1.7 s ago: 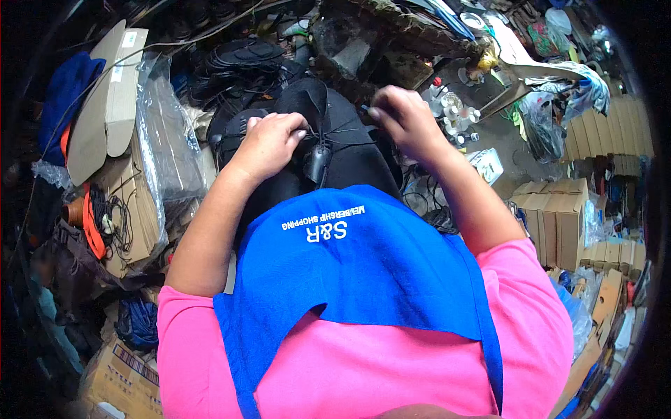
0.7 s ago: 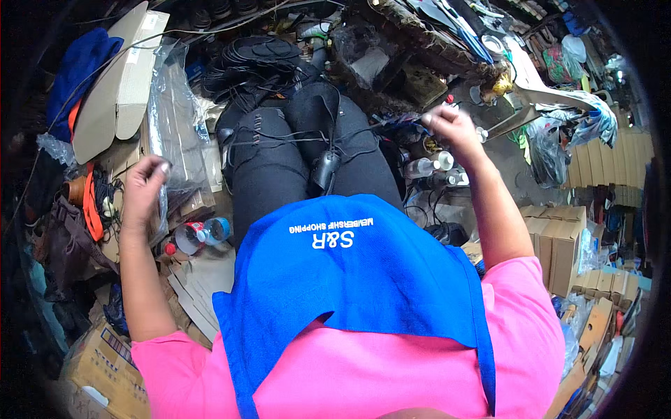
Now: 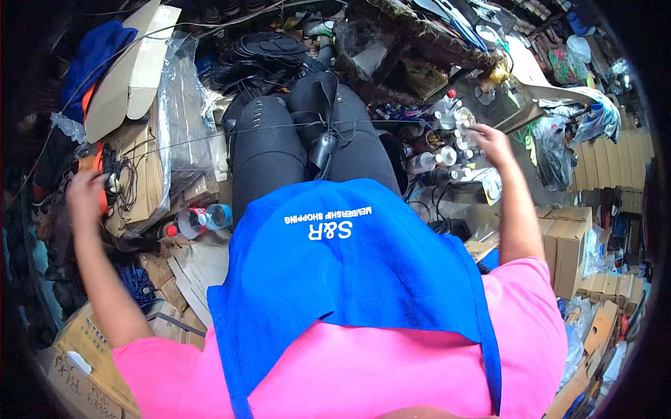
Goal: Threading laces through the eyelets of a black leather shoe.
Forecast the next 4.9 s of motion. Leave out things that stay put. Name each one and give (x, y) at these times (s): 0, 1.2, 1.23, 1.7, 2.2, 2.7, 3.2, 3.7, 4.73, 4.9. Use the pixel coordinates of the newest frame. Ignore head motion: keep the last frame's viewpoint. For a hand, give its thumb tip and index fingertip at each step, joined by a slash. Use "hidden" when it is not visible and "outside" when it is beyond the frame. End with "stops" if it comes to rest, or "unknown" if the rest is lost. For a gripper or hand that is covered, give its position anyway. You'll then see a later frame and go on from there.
black shoelace: (327, 124) (340, 123) (341, 123) (340, 124) (334, 126) (331, 126) (331, 124) (329, 126) (326, 127) (333, 131)
left hand: (98, 179)/(94, 176) (315, 118)/(325, 88) (322, 117)/(332, 87) (325, 123)/(328, 109) (325, 127)/(330, 117) (321, 131)/(334, 123) (320, 125)/(334, 113) (309, 131)/(308, 112) (200, 129)/(200, 132) (156, 136)/(152, 116)
right hand: (473, 137)/(473, 130) (362, 114)/(355, 106) (358, 115)/(354, 108) (355, 126)/(352, 118) (345, 134)/(344, 126) (352, 137)/(342, 129) (348, 132)/(347, 130) (348, 127)/(346, 118) (400, 132)/(400, 126) (410, 120)/(413, 95)

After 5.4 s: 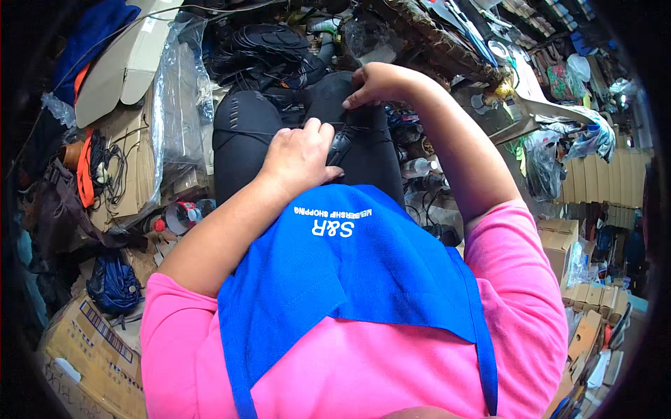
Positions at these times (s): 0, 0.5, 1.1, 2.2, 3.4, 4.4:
black leather shoe: (338, 117) (337, 102) (320, 121) (329, 117) (318, 121) (321, 124)
black shoelace: (348, 130) (348, 130) (348, 130) (337, 126) (333, 127) (337, 122)
left hand: (335, 175)/(322, 140) (298, 117)/(318, 105) (311, 167)/(304, 153) (319, 128)/(317, 118) (325, 109)/(329, 91) (332, 113)/(337, 108)
right hand: (347, 109)/(361, 93) (358, 113)/(365, 123) (333, 120)/(342, 114) (339, 117)/(351, 116) (349, 129)/(349, 120) (382, 136)/(371, 124)

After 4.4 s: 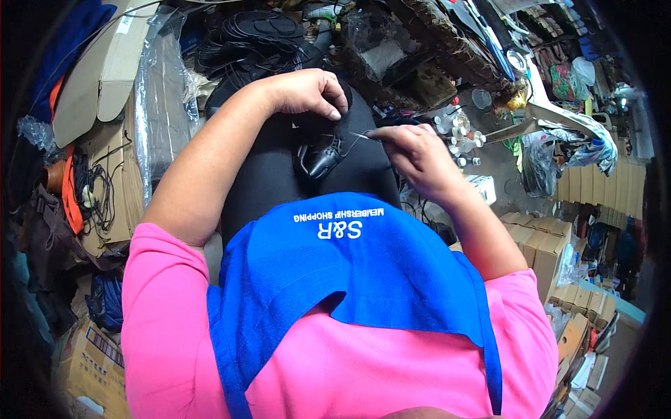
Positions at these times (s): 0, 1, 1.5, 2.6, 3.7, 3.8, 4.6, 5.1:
black shoelace: (344, 142) (338, 146) (341, 148) (345, 158) (346, 148) (346, 147) (347, 153) (346, 157)
left hand: (334, 120)/(339, 113) (333, 122)/(345, 118) (331, 132)/(348, 119) (299, 145)/(301, 140) (304, 130)/(318, 127) (307, 129)/(319, 127) (315, 135)/(316, 123) (323, 136)/(322, 128)
right hand: (390, 152)/(378, 138) (364, 156)/(353, 139) (371, 146)/(353, 135) (365, 156)/(346, 140) (367, 138)/(350, 132) (367, 141)/(349, 134) (354, 146)/(347, 129) (345, 140)/(347, 131)

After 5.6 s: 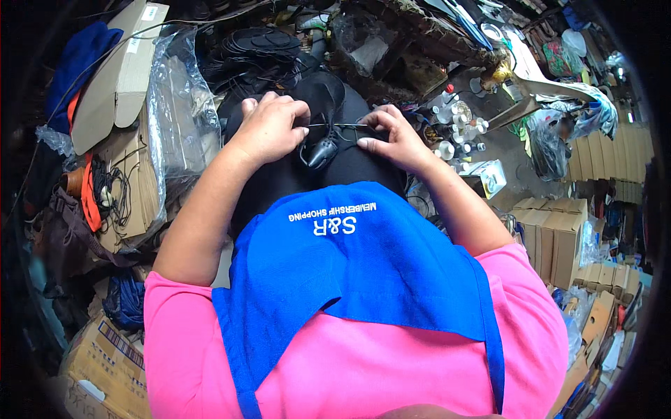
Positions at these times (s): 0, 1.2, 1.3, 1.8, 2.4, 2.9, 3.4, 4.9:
left hand: (301, 130)/(300, 121) (309, 127)/(309, 121) (301, 129)/(304, 124) (168, 118)/(173, 107) (47, 194)/(43, 188) (255, 126)/(262, 95) (329, 121)/(333, 100) (322, 120)/(336, 106)
right hand: (361, 142)/(363, 128) (350, 131)/(350, 125) (354, 127)/(345, 124) (400, 67)/(393, 69) (481, 140)/(479, 132) (421, 142)/(411, 132) (360, 118)/(356, 111) (349, 133)/(343, 127)

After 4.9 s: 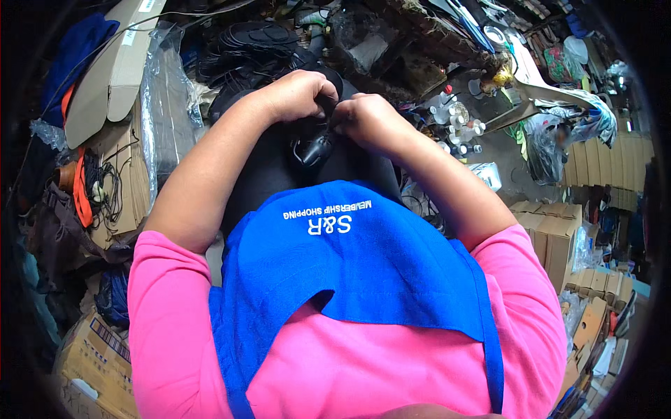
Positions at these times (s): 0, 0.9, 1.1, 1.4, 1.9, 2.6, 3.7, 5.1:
black shoelace: (328, 126) (335, 126) (330, 127) (332, 127) (336, 129) (342, 133) (333, 127) (335, 124)
left hand: (316, 118)/(331, 103) (220, 108)/(205, 120) (203, 60)/(210, 88) (216, 58)/(212, 85) (225, 75)/(223, 72) (339, 112)/(334, 83) (324, 110)/(337, 106) (323, 116)/(337, 105)
right hand: (343, 131)/(337, 125) (368, 103)/(374, 101) (400, 71)/(380, 78) (411, 99)/(408, 129) (423, 137)/(427, 121) (362, 148)/(379, 144) (357, 140)/(345, 124) (355, 127)/(340, 118)

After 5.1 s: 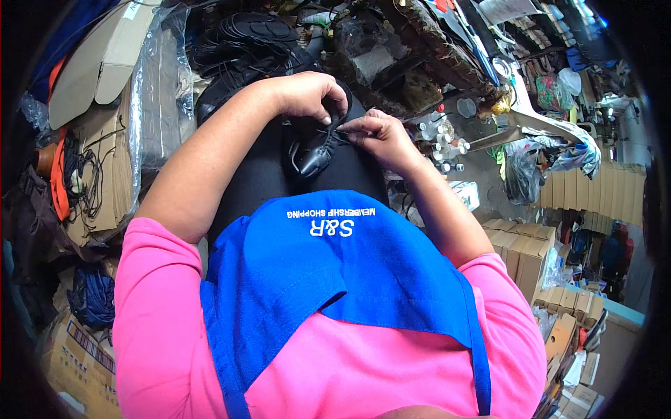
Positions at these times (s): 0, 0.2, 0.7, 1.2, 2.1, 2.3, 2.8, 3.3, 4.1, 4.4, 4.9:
left hand: (324, 125)/(339, 115) (322, 123)/(339, 112) (328, 122)/(342, 115) (328, 123)/(341, 122) (297, 102)/(320, 89) (289, 133)/(305, 124) (304, 127)/(318, 122) (303, 125)/(315, 120) (316, 125)/(325, 123) (306, 132)/(313, 119) (326, 135)/(323, 127)
right hand: (354, 140)/(341, 129) (358, 139)/(346, 129) (356, 144)/(346, 132) (356, 149)/(346, 136) (352, 144)/(347, 135) (354, 151)/(342, 136) (364, 142)/(343, 131) (364, 140)/(343, 130) (355, 140)/(340, 130) (350, 145)/(345, 128) (339, 139)/(342, 135)

